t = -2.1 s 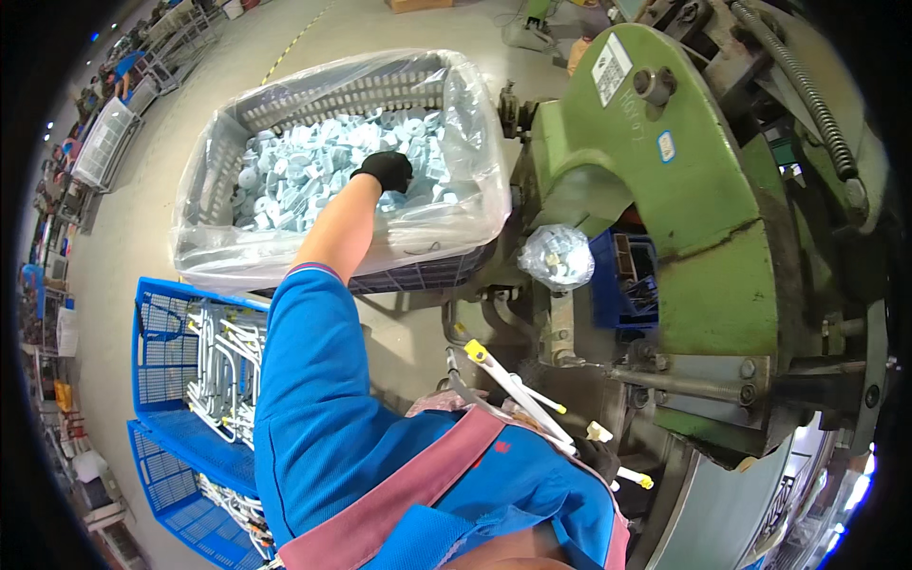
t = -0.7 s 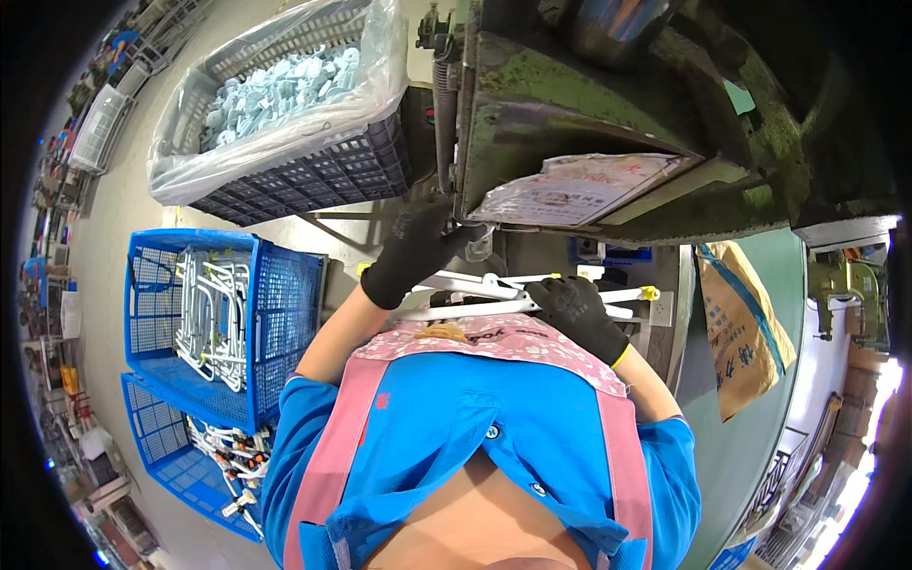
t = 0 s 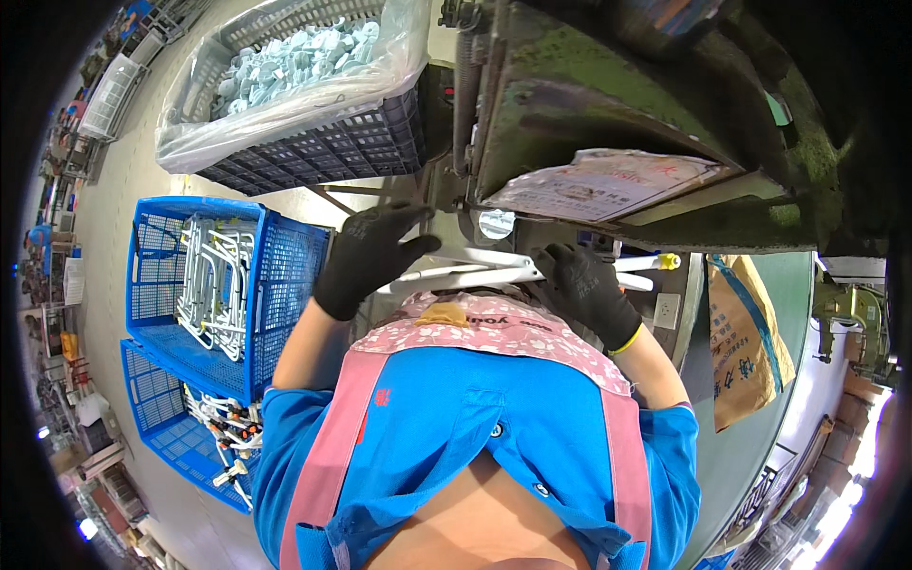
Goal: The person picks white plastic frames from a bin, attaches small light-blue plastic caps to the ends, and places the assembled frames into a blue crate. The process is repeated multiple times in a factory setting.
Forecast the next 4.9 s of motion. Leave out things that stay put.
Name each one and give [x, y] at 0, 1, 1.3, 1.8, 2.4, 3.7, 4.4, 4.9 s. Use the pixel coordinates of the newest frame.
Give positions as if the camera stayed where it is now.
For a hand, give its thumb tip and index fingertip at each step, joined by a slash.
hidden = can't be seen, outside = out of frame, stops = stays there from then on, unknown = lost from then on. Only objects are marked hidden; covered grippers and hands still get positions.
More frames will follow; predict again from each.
white folding tube frame with yellow tips: [492, 271] [470, 221] [469, 224] [468, 227] [461, 224] [495, 233] [484, 230] [482, 228]
round light-blue plastic cap: [496, 222] [509, 224] [514, 228] hidden hidden hidden [500, 235] [507, 232]
left hand: [434, 242]/[427, 219] [393, 199]/[394, 180] [396, 199]/[398, 180] [400, 197]/[397, 177] [403, 199]/[398, 188] [519, 239]/[505, 202] [422, 184]/[420, 179] [423, 187]/[428, 173]
right hand: [535, 278]/[535, 251] [535, 236]/[530, 211] [538, 241]/[536, 220] [529, 250]/[529, 220] [537, 254]/[538, 228] [532, 249]/[546, 228] [550, 257]/[562, 242] [544, 251]/[553, 233]

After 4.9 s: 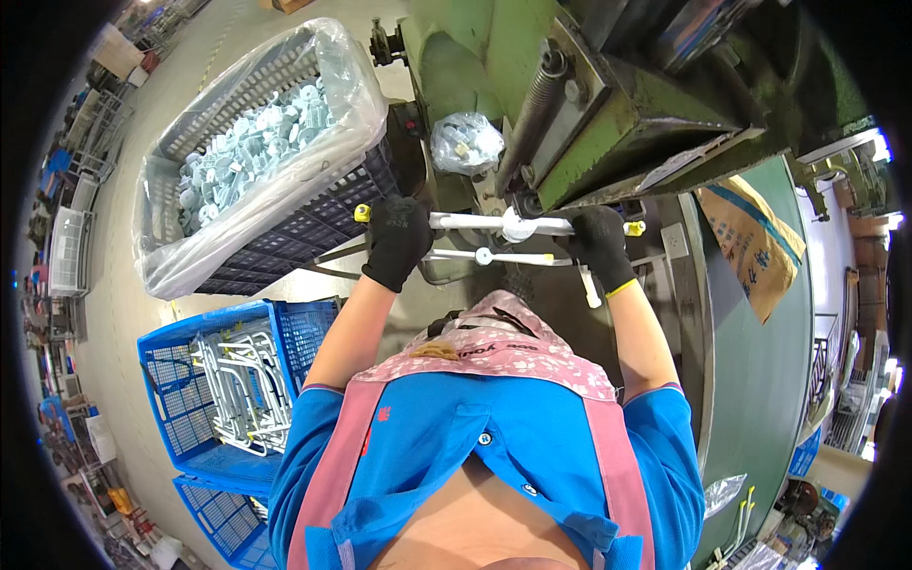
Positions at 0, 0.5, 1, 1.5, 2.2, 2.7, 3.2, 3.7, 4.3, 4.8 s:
white folding tube frame with yellow tips: [494, 238] [506, 241] [622, 327] [616, 385] [639, 505] outside outside outside outside outside
round light-blue plastic cap: [519, 224] [495, 219] [562, 323] [567, 376] [543, 466] outside outside outside outside [558, 546]
left hand: [425, 222]/[425, 208] [401, 212]/[400, 190] [507, 345]/[508, 324] [535, 363]/[537, 355] [512, 419]/[511, 416] [569, 533]/[577, 541] outside outside [608, 560]/[613, 555] [610, 558]/[614, 554]
right hand: [555, 236]/[557, 217] [561, 214]/[555, 209] [608, 340]/[616, 331] [652, 443]/[647, 421] [656, 567]/[663, 561] outside outside outside outside [534, 556]/[540, 557]

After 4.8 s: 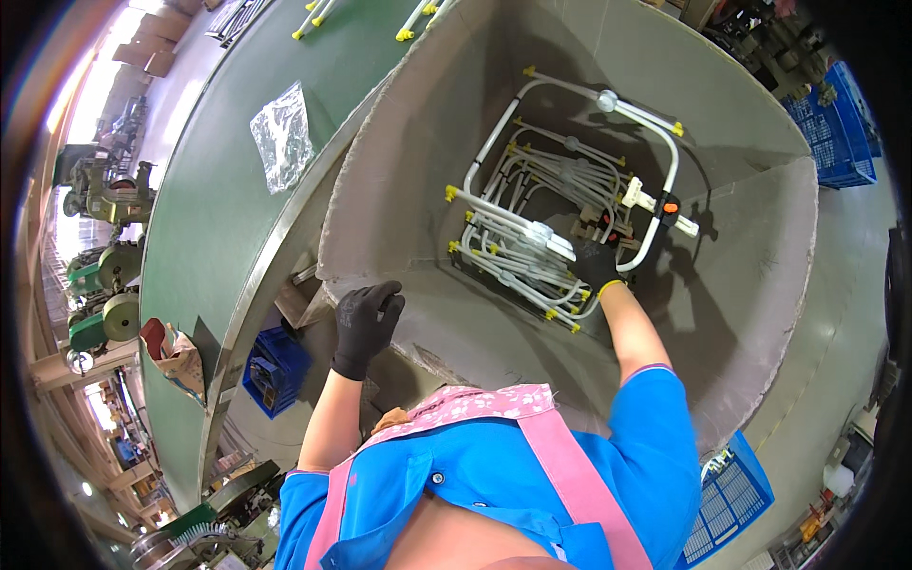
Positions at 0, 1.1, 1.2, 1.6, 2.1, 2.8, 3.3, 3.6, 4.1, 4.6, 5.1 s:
white folding tube frame with yellow tips: [570, 178] [560, 307] [560, 307] [560, 307] hidden hidden hidden hidden hidden hidden hidden
white U-shaped tube with black and orange clamp: hidden hidden hidden [601, 511] [601, 511] [619, 465] [617, 548] [591, 567] [596, 568] outside outside
plain white U-shaped tube with yellow tips: hidden hidden hidden hidden hidden [526, 543] [526, 543] [517, 525] [510, 514] outside outside
left hand: [399, 300]/[396, 289] [411, 287]/[415, 273] [415, 285]/[422, 273] [532, 485]/[543, 482] [589, 515]/[588, 510] [634, 475]/[645, 466] [648, 541]/[648, 535] outside outside outside outside
right hand: [570, 265]/[574, 245] [508, 457]/[535, 443] [503, 475]/[526, 466] [485, 531]/[501, 530] [481, 548]/[489, 550] [492, 552]/[493, 549] [496, 535]/[494, 533] [514, 498]/[513, 496] [519, 489]/[512, 482] [524, 563]/[514, 556] outside

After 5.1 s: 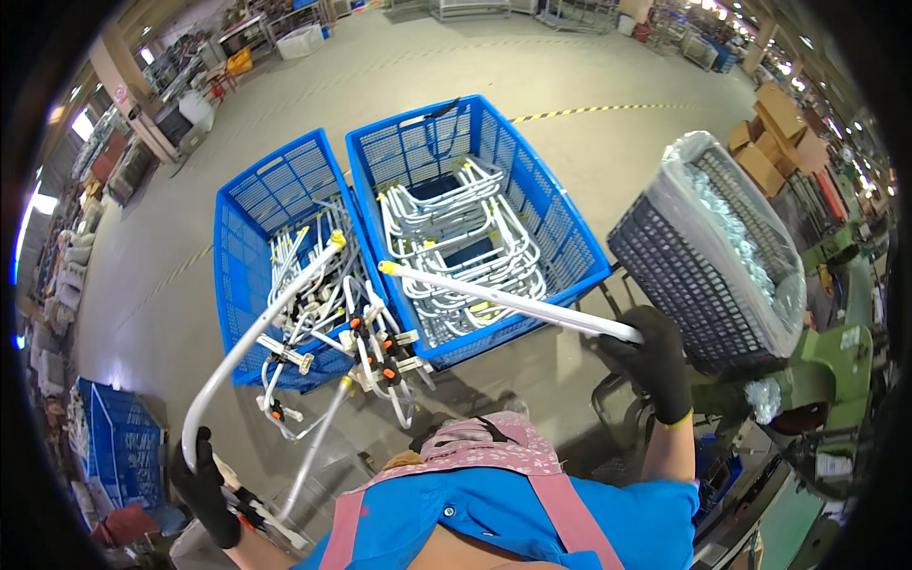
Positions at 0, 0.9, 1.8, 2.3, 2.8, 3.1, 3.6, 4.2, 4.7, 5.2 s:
white U-shaped tube with black and orange clamp: [256, 435] [660, 506] [700, 413] [718, 406] [714, 409] [724, 404] [720, 400] [720, 397] [714, 425] [710, 466]
plain white U-shaped tube with yellow tips: [527, 306] [699, 512] [708, 413] [718, 355] [730, 372] [738, 382] [729, 376] [728, 370] [720, 406] [718, 471]
round light-blue plastic cap: hidden hidden hidden hidden hidden hidden hidden [762, 284] [776, 299] [783, 392]
left hand: [202, 438]/[197, 432] [650, 493]/[667, 476] [747, 266]/[747, 264] [684, 170]/[674, 163] [718, 236]/[714, 234] [755, 290]/[757, 289] [668, 198]/[659, 184] [755, 298]/[749, 295] [768, 308]/[773, 303] [772, 395]/[783, 380]
right hand: [604, 346]/[620, 331] [704, 539]/[707, 548] [696, 475]/[704, 470] [723, 455]/[722, 455] [714, 446]/[723, 446] [723, 437]/[729, 438] [719, 439]/[724, 443] [721, 441]/[726, 444] [710, 470]/[714, 469] [713, 517]/[715, 512]

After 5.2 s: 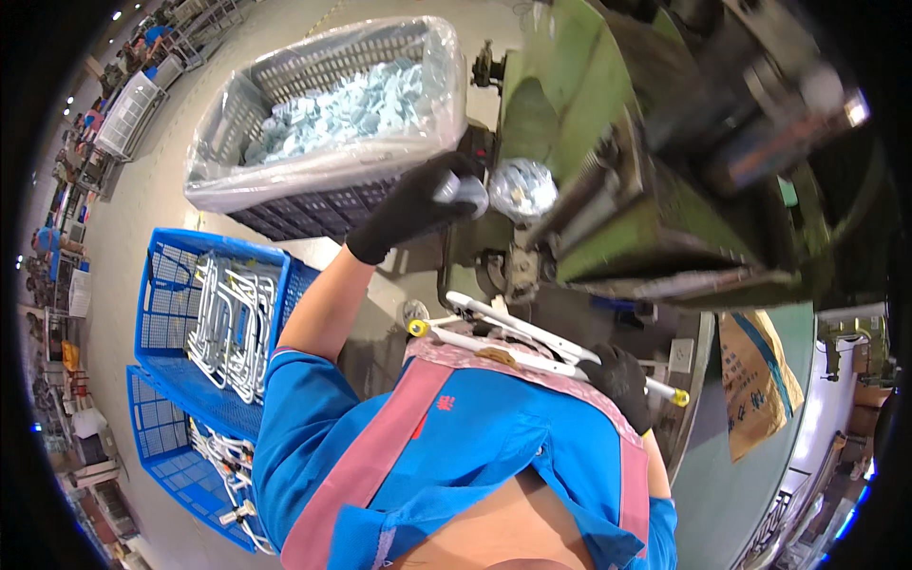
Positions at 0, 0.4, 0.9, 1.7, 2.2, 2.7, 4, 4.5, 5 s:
white U-shaped tube with black and orange clamp: [520, 328] [535, 345] [521, 338] [494, 274] [492, 284] [485, 293] [487, 289] stops
plain white U-shaped tube with yellow tips: [499, 353] [502, 375] [499, 373] [488, 310] [487, 318] [498, 304] [530, 276] stops
round light-blue plastic cap: [472, 197] [538, 278] stops
round light-blue plastic cap: [447, 187] [514, 273] [445, 274] [394, 272] [405, 275] [403, 269] [402, 275] [470, 357] [500, 364]
left hand: [472, 210]/[471, 175] [538, 291]/[534, 260] [462, 284]/[460, 267] [420, 274]/[419, 257] [421, 278]/[417, 261] [421, 277]/[421, 269] [419, 280]/[422, 258] [486, 371]/[496, 343] [513, 374]/[521, 350]
right hand: [587, 374]/[584, 366] [593, 377]/[584, 370] [589, 374]/[586, 361] [581, 306]/[567, 291] [574, 314]/[564, 297] [570, 324]/[573, 300] [553, 343]/[565, 297] [557, 324]/[593, 279] [555, 318]/[584, 273]

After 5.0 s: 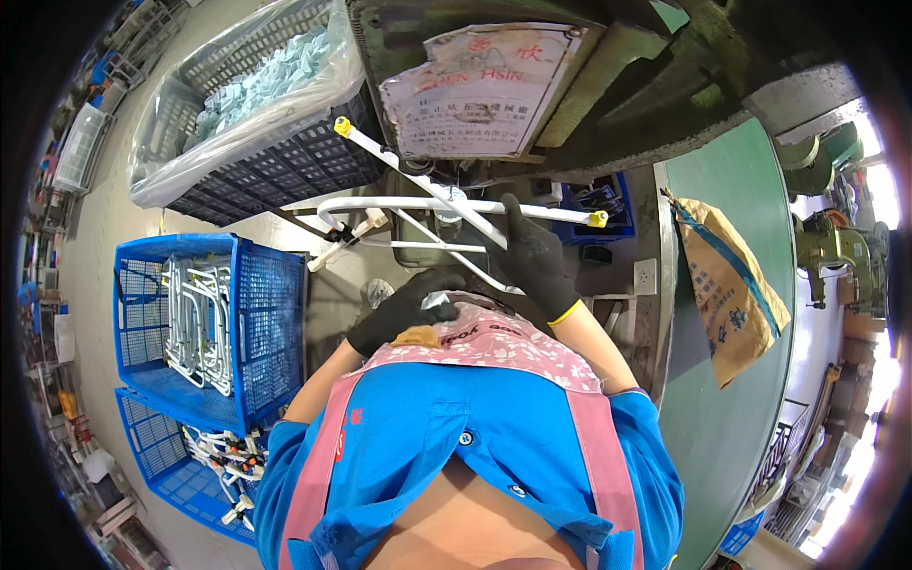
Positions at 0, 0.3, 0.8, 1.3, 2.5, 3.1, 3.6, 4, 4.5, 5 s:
white U-shaped tube with black and orange clamp: [406, 218] [393, 219] [389, 213] [373, 215] [432, 214] [432, 214] [432, 212] [428, 214] [417, 251] [453, 271]
plain white U-shaped tube with yellow tips: [449, 207] [440, 202] [445, 204] [454, 211] [461, 216] [462, 217] [459, 215] [454, 215] [430, 243] [458, 315]
round light-blue plastic cap: [449, 204] [449, 204] [449, 204] hidden [465, 214] [464, 216] [464, 214] [464, 214] hidden hidden
round light-blue plastic cap: [436, 301] [430, 294] [419, 253] [452, 204] [472, 205] [471, 208] [472, 206] [471, 207] [426, 254] [382, 304]
left hand: [451, 309]/[458, 284] [440, 283]/[449, 273] [393, 252]/[420, 215] [463, 220]/[448, 180] [391, 194]/[397, 179] [394, 196]/[402, 175] [390, 187]/[398, 172] [388, 187]/[400, 173] [405, 254]/[418, 206] [299, 223]/[304, 225]
right hand: [487, 245]/[508, 190] [492, 242]/[505, 194] [492, 239]/[508, 190] [487, 239]/[509, 192] [525, 229]/[534, 223] [523, 228]/[533, 222] [516, 229]/[528, 223] [521, 231]/[532, 225] [473, 251]/[478, 238] [542, 337]/[539, 319]

